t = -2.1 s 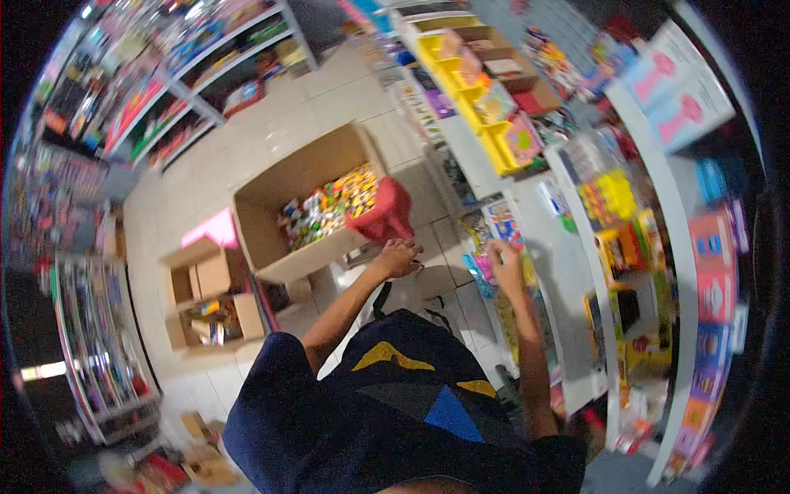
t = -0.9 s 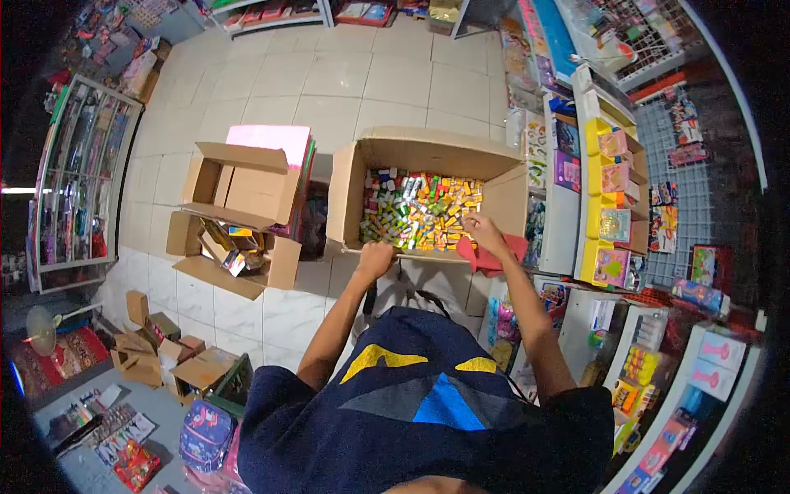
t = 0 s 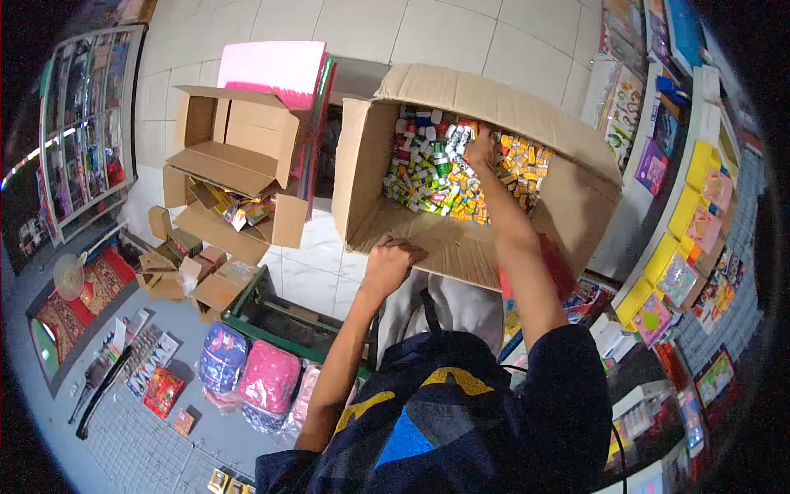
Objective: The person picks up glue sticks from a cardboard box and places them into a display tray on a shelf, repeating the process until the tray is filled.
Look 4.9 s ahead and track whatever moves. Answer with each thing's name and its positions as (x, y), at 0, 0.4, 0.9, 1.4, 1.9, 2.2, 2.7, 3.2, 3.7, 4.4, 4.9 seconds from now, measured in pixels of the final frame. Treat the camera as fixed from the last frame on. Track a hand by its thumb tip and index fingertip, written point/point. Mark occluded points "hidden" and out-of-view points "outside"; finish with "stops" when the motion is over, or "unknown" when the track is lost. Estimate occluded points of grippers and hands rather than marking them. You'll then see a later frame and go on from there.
orange glue stick: hidden hidden hidden (435, 228) (503, 290) (519, 308) (524, 333) (530, 379) (532, 431) (557, 431) (571, 445)
orange glue stick: hidden (440, 156) (418, 181) (397, 209) (455, 236) (503, 291) (510, 313) (542, 351) (548, 414) (556, 423) (570, 436)
left hand: (406, 263)/(417, 258) (404, 260)/(419, 256) (414, 275)/(421, 252) (406, 216)/(407, 194) (454, 251)/(468, 221) (502, 306)/(517, 279) (512, 327)/(519, 312) (539, 363)/(550, 345) (543, 420)/(551, 411) (565, 426)/(571, 419) (578, 439)/(589, 431)
right hand: (469, 141)/(479, 128) (434, 164)/(439, 156) (413, 191)/(415, 181) (413, 234)/(415, 206) (496, 293)/(508, 254) (509, 310)/(529, 292) (509, 336)/(530, 317) (529, 374)/(552, 359) (538, 431)/(549, 430) outside outside

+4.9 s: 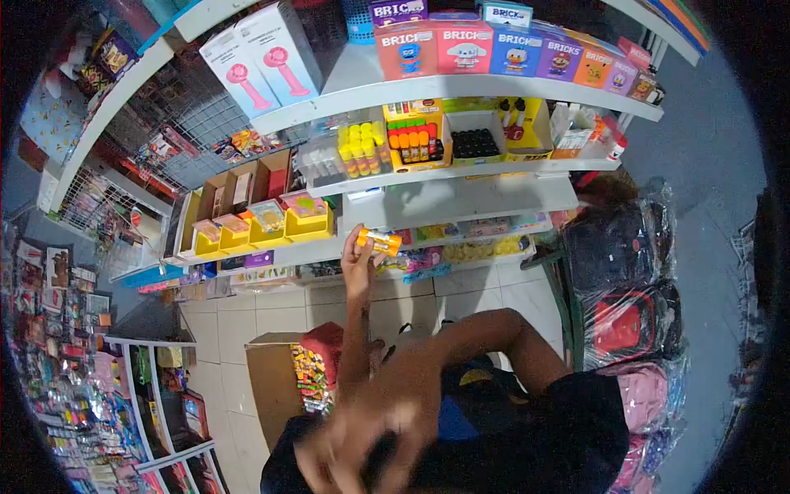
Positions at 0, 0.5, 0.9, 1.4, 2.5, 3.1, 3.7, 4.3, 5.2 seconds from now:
orange glue stick: (381, 237) (391, 216) (404, 202) (425, 170) (434, 137) stops
orange glue stick: (378, 247) (395, 235) (391, 244) (394, 209) (388, 230) (394, 237) (406, 217) (423, 200) (439, 123)
left hand: (367, 242)/(360, 227) (380, 225)/(374, 208) (389, 214)/(395, 203) (410, 205)/(405, 188) (396, 225)/(399, 220) (376, 217)/(400, 216) (387, 204)/(403, 209) (424, 215)/(417, 204) (404, 221)/(401, 219)
right hand: outside (413, 219)/(408, 209) (425, 206)/(419, 193) (442, 166)/(441, 154) (432, 140)/(429, 123) (438, 146)/(435, 134) (417, 208)/(413, 197) (441, 191)/(436, 180) (443, 127)/(436, 116)

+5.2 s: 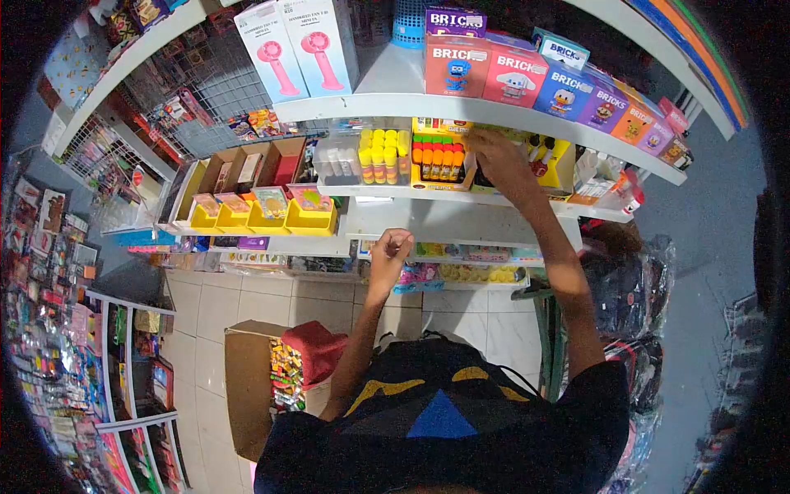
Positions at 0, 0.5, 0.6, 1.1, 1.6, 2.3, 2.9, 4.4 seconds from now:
orange glue stick: (470, 148) (469, 160) (468, 161) (469, 161) (467, 163) (467, 170) hidden hidden
left hand: (413, 240)/(410, 237) (418, 245)/(414, 242) (417, 245)/(414, 243) (415, 248)/(412, 246) (414, 254)/(411, 252) (382, 295)/(381, 294) (330, 428)/(304, 429) (315, 446)/(313, 446)
right hand: (474, 153)/(468, 140) (473, 161)/(467, 140) (472, 159)/(466, 139) (470, 164)/(472, 152) (469, 163)/(471, 156) (461, 172)/(464, 151) (401, 355)/(401, 353) (267, 348)/(259, 344)

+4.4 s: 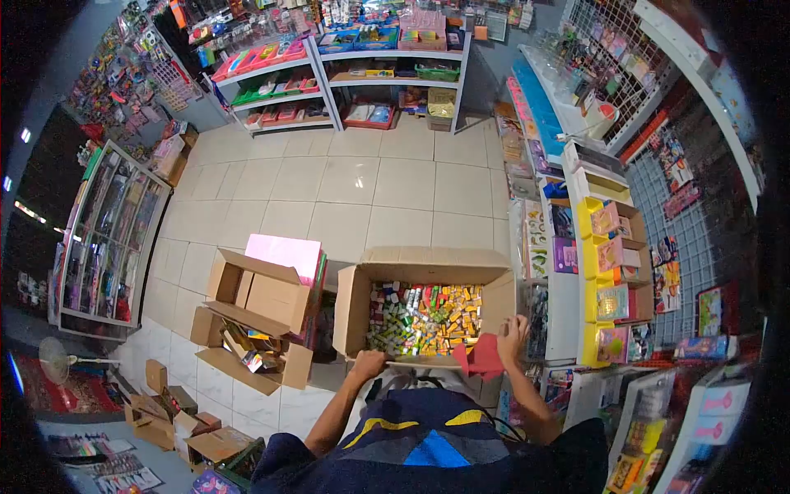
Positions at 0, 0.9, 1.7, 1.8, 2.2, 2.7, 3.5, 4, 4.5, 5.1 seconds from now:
white black-spotted glue stick: hidden hidden (416, 294) (416, 294) (416, 294) (416, 294) (416, 297) (411, 303) (413, 299) (429, 324)
white black-spotted glue stick: hidden hidden (411, 298) (411, 298) (411, 298) (411, 298) (410, 297) (404, 303) (378, 301) (397, 308)
left hand: (386, 366)/(383, 361) (379, 371)/(376, 369) (382, 367)/(380, 366) (377, 366)/(387, 363) (379, 366)/(381, 367) (376, 368)/(374, 369) (378, 367)/(392, 362) (398, 329)/(389, 313) (377, 304)/(386, 296) (392, 310)/(396, 306)
right hand: (504, 328)/(509, 320) (452, 318)/(452, 313) (414, 335)/(414, 329) (417, 332)/(416, 327) (418, 321)/(421, 313) (417, 307)/(420, 306) (409, 307)/(413, 306) (405, 313)/(408, 310) (410, 307)/(418, 288) (437, 326)/(441, 313)

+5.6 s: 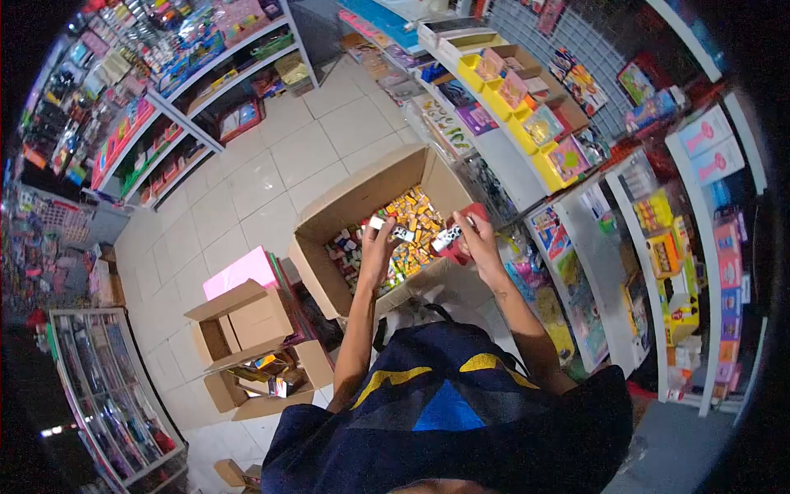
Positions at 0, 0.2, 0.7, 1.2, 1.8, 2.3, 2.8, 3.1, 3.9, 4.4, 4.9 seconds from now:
white black-spotted glue stick: (449, 235) (468, 246) (509, 252) (584, 282) (632, 308) (678, 253) (670, 250) stops
white black-spotted glue stick: (391, 228) (414, 228) (475, 247) (563, 279) (616, 299) (612, 268) (603, 265) (608, 265) (642, 276) (650, 276) (679, 261)
left hand: (389, 219)/(391, 223) (425, 227)/(432, 232) (494, 256)/(479, 258) (571, 296)/(559, 290) (616, 312)/(611, 306) (615, 281)/(608, 277) (606, 279)/(598, 273) (611, 279)/(603, 273) (641, 267)/(645, 268) (641, 276)/(642, 274) (600, 253)/(598, 250)
right hand: (457, 218)/(451, 222) (469, 222)/(471, 237) (518, 238)/(515, 237) (585, 282)/(590, 273) (633, 310)/(637, 303) (676, 256)/(681, 251) (667, 254)/(673, 251) (666, 251)/(673, 248) (651, 276)/(649, 268) (654, 278)/(656, 274) (678, 259)/(682, 256)

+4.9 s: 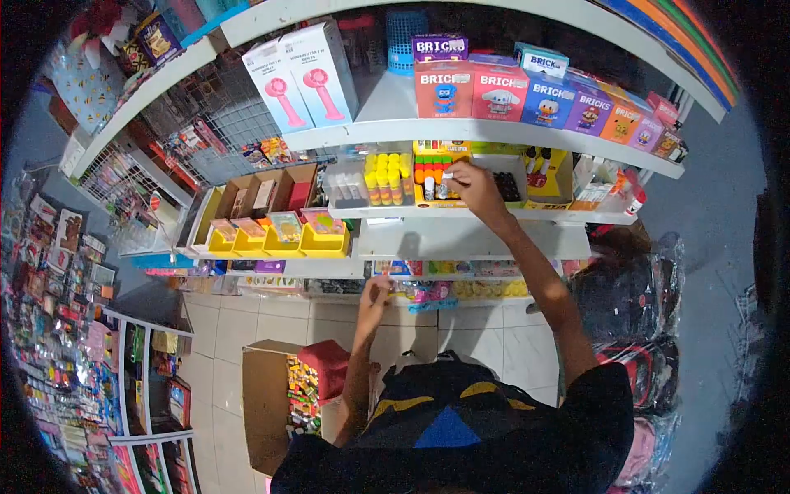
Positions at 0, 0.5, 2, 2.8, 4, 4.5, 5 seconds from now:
white black-spotted glue stick: hidden hidden hidden hidden (299, 415) (335, 383) (294, 395)
left hand: (386, 285)/(387, 280) (348, 329)/(348, 325) (338, 468)/(317, 465) (329, 459)/(329, 460) (331, 462)/(335, 458) (328, 463)/(331, 457) (335, 464)/(337, 458)
right hand: (446, 182)/(448, 172) (441, 190)/(442, 181) (371, 337)/(372, 334) (320, 385)/(325, 382) (302, 418)/(299, 413) (335, 394)/(336, 382) (296, 401)/(288, 392)

